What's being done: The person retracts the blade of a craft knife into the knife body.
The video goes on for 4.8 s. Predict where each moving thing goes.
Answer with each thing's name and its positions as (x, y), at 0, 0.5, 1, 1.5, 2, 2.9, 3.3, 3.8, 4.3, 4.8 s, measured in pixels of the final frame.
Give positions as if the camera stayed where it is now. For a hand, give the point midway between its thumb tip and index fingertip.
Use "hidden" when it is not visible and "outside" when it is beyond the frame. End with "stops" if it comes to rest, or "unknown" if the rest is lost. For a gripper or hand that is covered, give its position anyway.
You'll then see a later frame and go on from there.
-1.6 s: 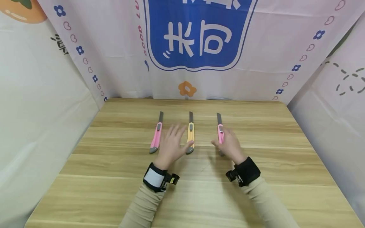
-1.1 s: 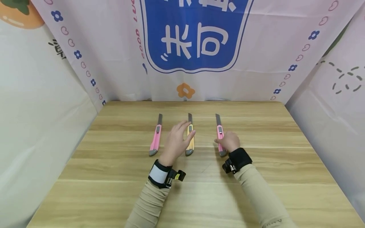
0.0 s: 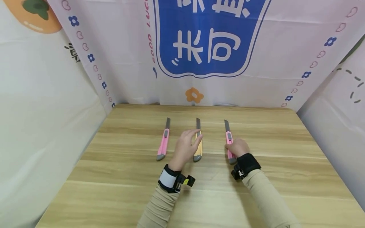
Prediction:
pink craft knife: (230, 142) (225, 135) (221, 131) (221, 132) (221, 134) (227, 139) stops
left hand: (196, 133) (202, 136) (213, 146) (213, 153) (213, 154) (216, 160) stops
right hand: (223, 148) (219, 142) (213, 140) (212, 141) (213, 136) (219, 129) (219, 130) (218, 130) stops

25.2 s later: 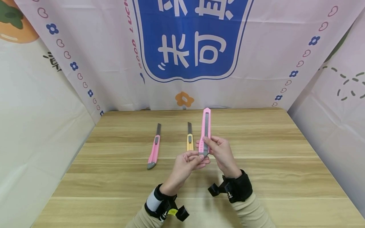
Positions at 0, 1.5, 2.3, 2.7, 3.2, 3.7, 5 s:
pink craft knife: (205, 133) (213, 134) (219, 145) (220, 148) stops
right hand: (197, 136) (207, 138) (212, 149) (214, 153) stops

